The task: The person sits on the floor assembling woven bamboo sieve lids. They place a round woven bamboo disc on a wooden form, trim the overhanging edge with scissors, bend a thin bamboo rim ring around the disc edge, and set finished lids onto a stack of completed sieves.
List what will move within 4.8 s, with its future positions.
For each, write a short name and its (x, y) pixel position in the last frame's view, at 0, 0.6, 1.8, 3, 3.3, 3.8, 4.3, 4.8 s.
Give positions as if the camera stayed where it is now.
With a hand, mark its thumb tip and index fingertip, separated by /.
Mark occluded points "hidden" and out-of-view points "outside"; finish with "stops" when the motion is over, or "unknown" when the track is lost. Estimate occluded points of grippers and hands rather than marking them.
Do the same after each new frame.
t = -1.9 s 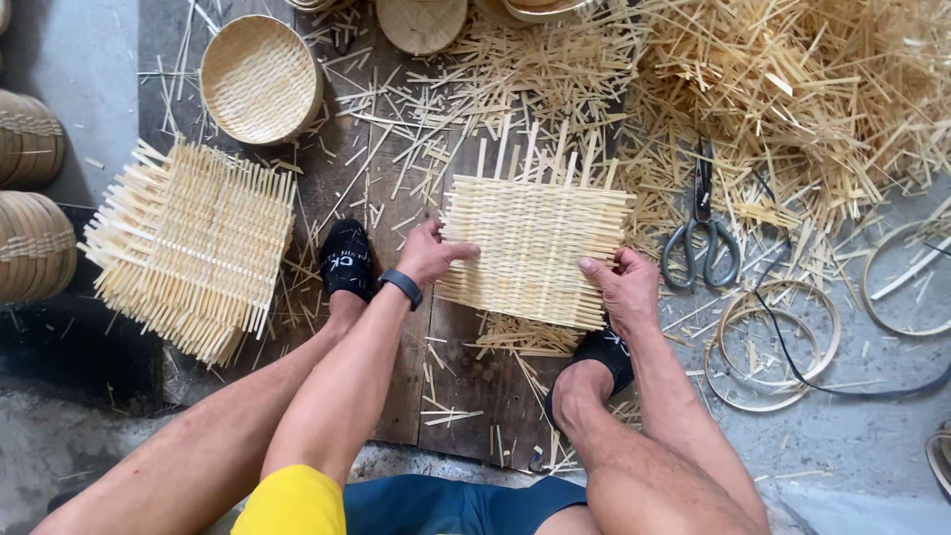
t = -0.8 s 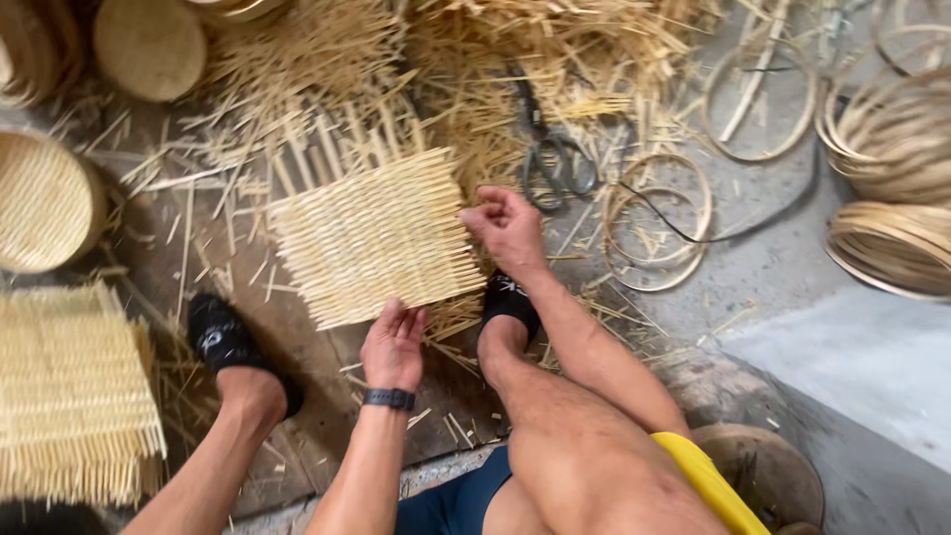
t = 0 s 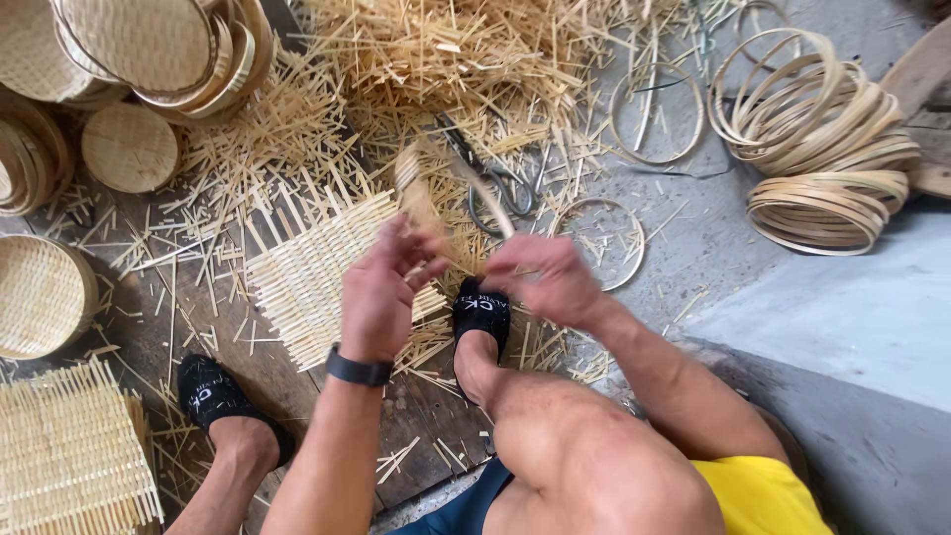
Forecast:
woven bamboo mat: (319, 279) (319, 279) (319, 279) (319, 279) (319, 279) (319, 279) (319, 279) (331, 263)
thin bamboo rim ring: (458, 208) (426, 365) (398, 289) (385, 264) (380, 259) (385, 262) (387, 266) (394, 270)
left hand: (390, 235)/(416, 237) (300, 248)/(344, 304) (313, 237)/(312, 276) (331, 280)/(321, 278) (326, 275)/(316, 272) (330, 280)/(322, 277) (334, 284)/(327, 280) (366, 227)/(366, 219)
right hand: (488, 287)/(485, 272) (353, 307)/(346, 289) (436, 193)/(461, 227) (430, 235)/(430, 222) (422, 229)/(424, 214) (428, 232)/(430, 219) (427, 236)/(427, 223) (395, 321)/(345, 283)

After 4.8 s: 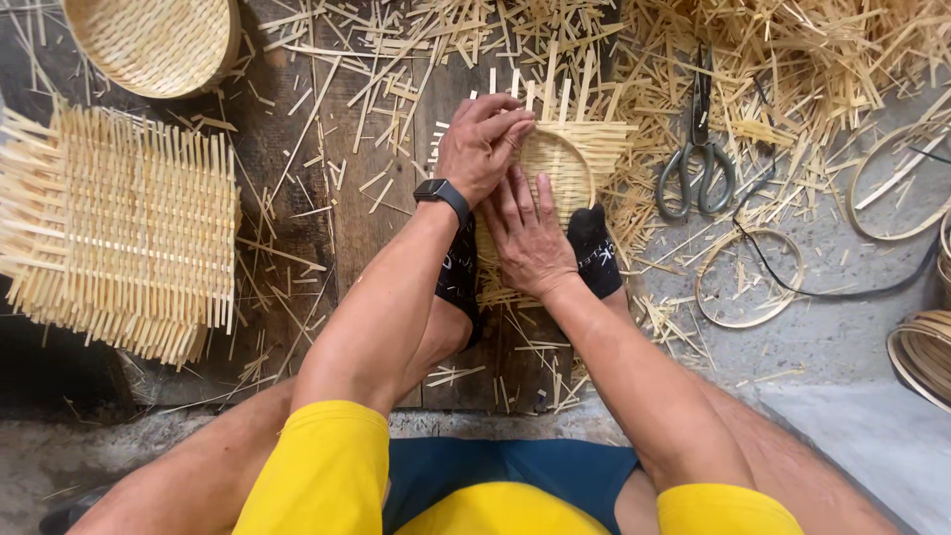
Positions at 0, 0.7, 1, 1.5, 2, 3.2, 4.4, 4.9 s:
woven bamboo mat: (541, 178) (540, 181) (542, 177) (521, 188) (515, 184) (524, 177) (555, 144) (504, 193)
thin bamboo rim ring: (529, 190) (529, 193) (530, 187) (514, 188) (505, 185) (505, 193) hidden hidden
round wooden form: hidden hidden hidden hidden hidden hidden (535, 171) (499, 198)
large metal scissors: (697, 146) (697, 146) (697, 146) (697, 146) (697, 146) (697, 146) (697, 146) (670, 139)
left hand: (527, 127)/(529, 117) (529, 130)/(531, 117) (529, 122)/(531, 107) (514, 118)/(517, 105) (512, 109)/(513, 96) (502, 114)/(502, 112) (527, 147)/(520, 144) (488, 295)/(484, 292)
right hand: (496, 239)/(479, 179) (492, 239)/(483, 189) (489, 248)/(488, 183) (480, 252)/(506, 242) (497, 233)/(504, 219) (474, 240)/(477, 190) (865, 159)/(849, 199) (650, 186)/(689, 157)

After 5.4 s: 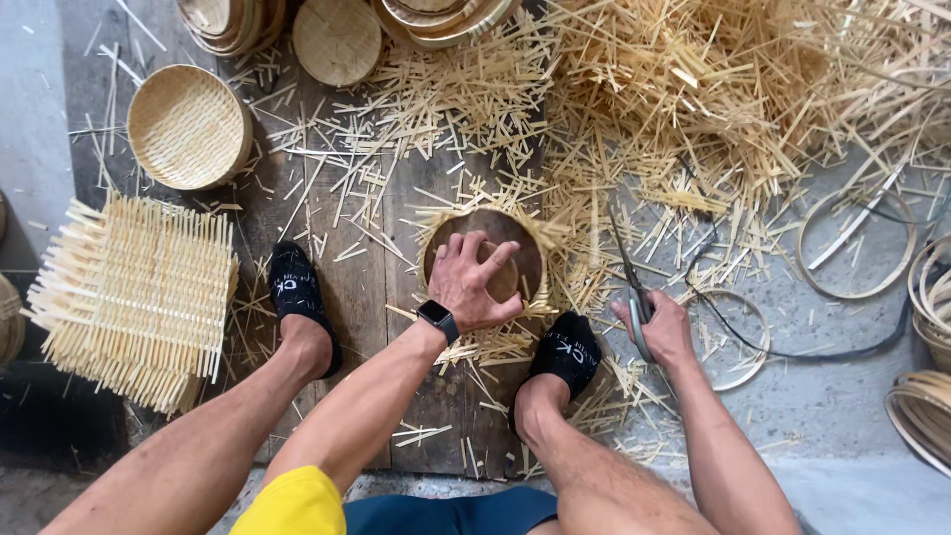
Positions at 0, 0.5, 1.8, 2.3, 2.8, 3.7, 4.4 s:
large metal scissors: (635, 290) (582, 260) (574, 248) (568, 236) (578, 255) (547, 241) (571, 243)
left hand: (513, 304)/(512, 249) (514, 299)/(505, 227) (512, 292)/(474, 222) (497, 302)/(503, 237) (516, 286)/(469, 227) (491, 312)/(518, 261) (497, 314)/(512, 252)
right hand: (614, 310)/(640, 314) (583, 287)/(617, 263) (599, 252)/(615, 248) (585, 259)/(614, 243) (588, 286)/(621, 261) (581, 257)/(600, 242) (588, 258)/(612, 244)

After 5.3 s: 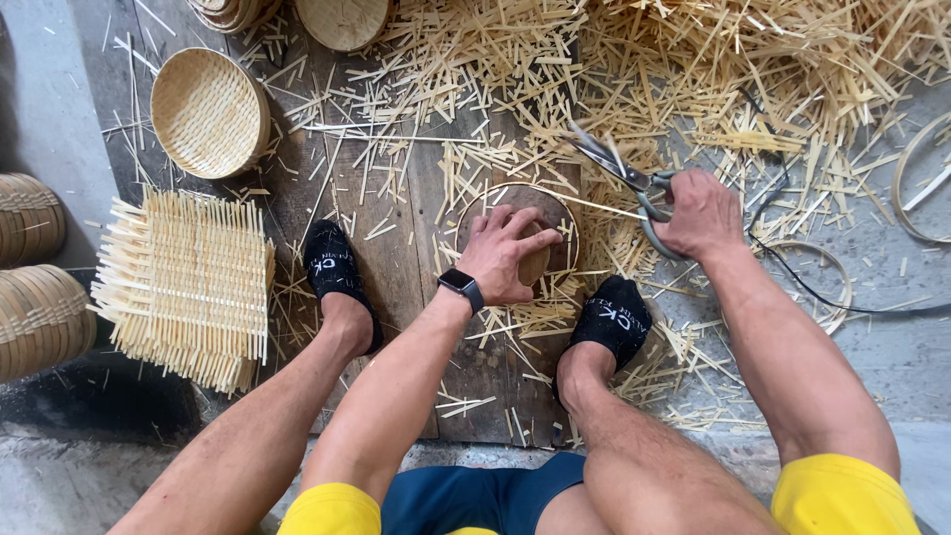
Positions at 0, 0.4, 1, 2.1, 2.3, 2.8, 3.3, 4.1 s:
woven bamboo mat: hidden hidden hidden hidden hidden hidden (488, 221) (306, 107)
thin bamboo rim ring: hidden hidden hidden (528, 231) (528, 231) (544, 215) (488, 221) (307, 107)
round wooden form: (516, 242) (519, 241) (515, 258) (524, 228) (524, 231) (551, 226) (602, 241) (557, 233)
large metal scissors: (636, 181) (685, 195) stops
left hand: (525, 300)/(560, 238) (545, 242)/(524, 181) (551, 194)/(536, 187) (473, 244)/(481, 250) (500, 271)/(504, 267) (515, 246)/(508, 213) (433, 177)/(450, 204) (351, 183)/(363, 160)
right hand: (647, 213)/(677, 198) (663, 226)/(711, 216) (570, 246)/(576, 244) (572, 263)/(570, 263) (564, 264)/(565, 269) (552, 254)/(587, 209) (648, 243)/(603, 215) (600, 254)/(590, 229)

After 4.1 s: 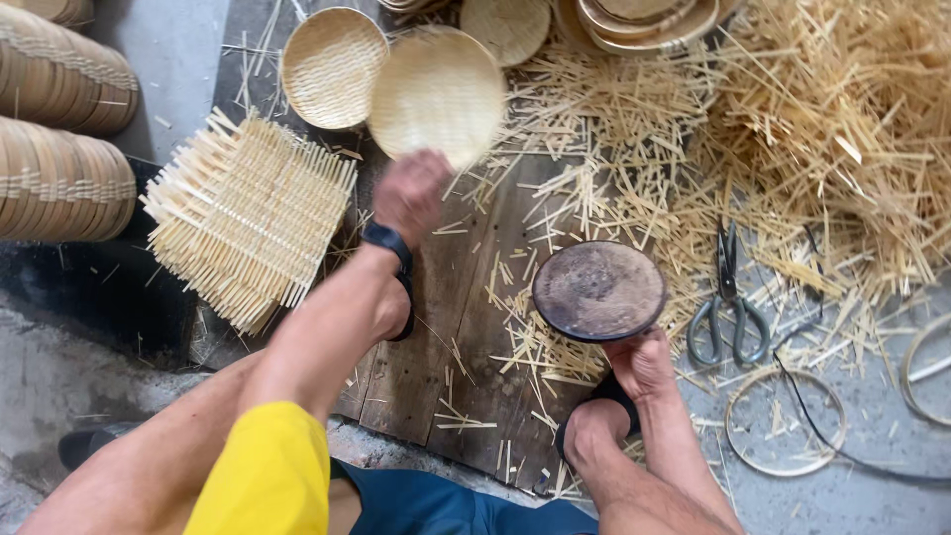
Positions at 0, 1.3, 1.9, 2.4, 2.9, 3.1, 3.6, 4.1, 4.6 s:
woven bamboo mat: (437, 98) (333, 63) stops
thin bamboo rim ring: (437, 98) (333, 64) stops
round wooden form: (597, 291) (614, 294) (572, 260) hidden hidden hidden hidden hidden hidden
woven bamboo mat: (250, 213) (243, 208) (326, 128) (577, 268) (566, 268) (569, 267) (567, 263) (565, 253) (580, 265)
thin bamboo rim ring: (785, 422) (785, 422) (785, 422) (785, 422) (785, 422) (785, 422) (785, 422) (785, 422) (737, 396)
left hand: (425, 177)/(444, 162) (367, 189)/(306, 125) (322, 177)/(325, 182) (554, 344)/(572, 315) (498, 250)/(491, 235) (499, 249)/(467, 205) (521, 310)/(566, 275) (510, 320)/(550, 272) (556, 308)/(564, 247)
right hand: (627, 323)/(622, 298) (652, 321)/(637, 321) (677, 300)/(650, 321) (630, 287)/(648, 275) (610, 284)/(620, 276) (610, 282)/(620, 275) (611, 282)/(629, 275) (691, 408)/(713, 412) (735, 439)/(738, 431)

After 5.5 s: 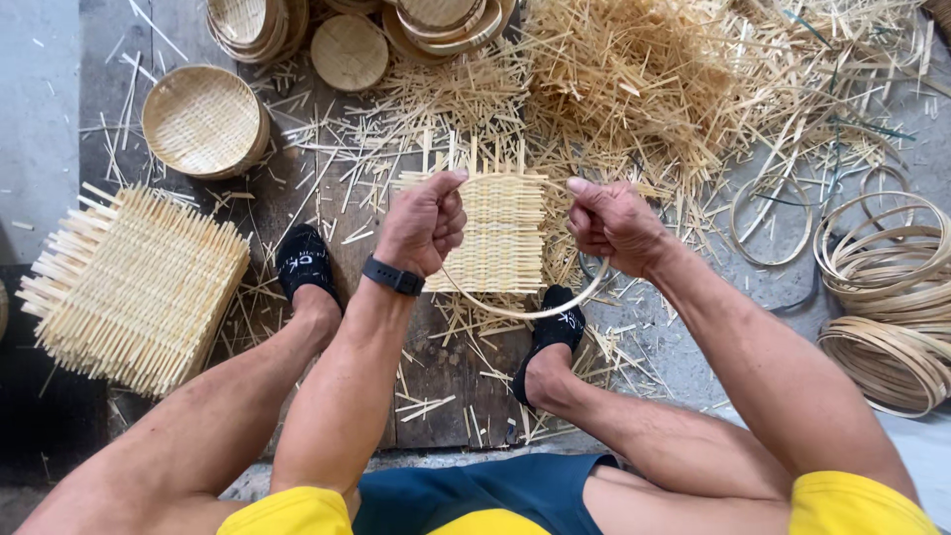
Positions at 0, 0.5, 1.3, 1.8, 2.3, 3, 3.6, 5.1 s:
large metal scissors: (599, 222) (599, 222) (599, 222) (599, 222) (599, 222) (599, 222) (599, 222) (575, 262)
thin bamboo rim ring: (520, 250) (481, 228) (467, 241) (470, 243) (476, 246) (480, 252) (474, 260) hidden
left hand: (461, 172)/(442, 199) (427, 209)/(419, 200) (415, 234)/(407, 225) (418, 235)/(411, 228) (434, 215)/(431, 206) (479, 200)/(476, 199) (469, 200)/(464, 206) (488, 294)/(490, 227)
right hand: (573, 181)/(590, 229) (542, 224)/(545, 211) (520, 236)/(523, 229) (522, 235)/(526, 229) (505, 238)/(522, 213) (463, 264)/(458, 235) (506, 188)/(498, 194) (555, 279)/(559, 289)

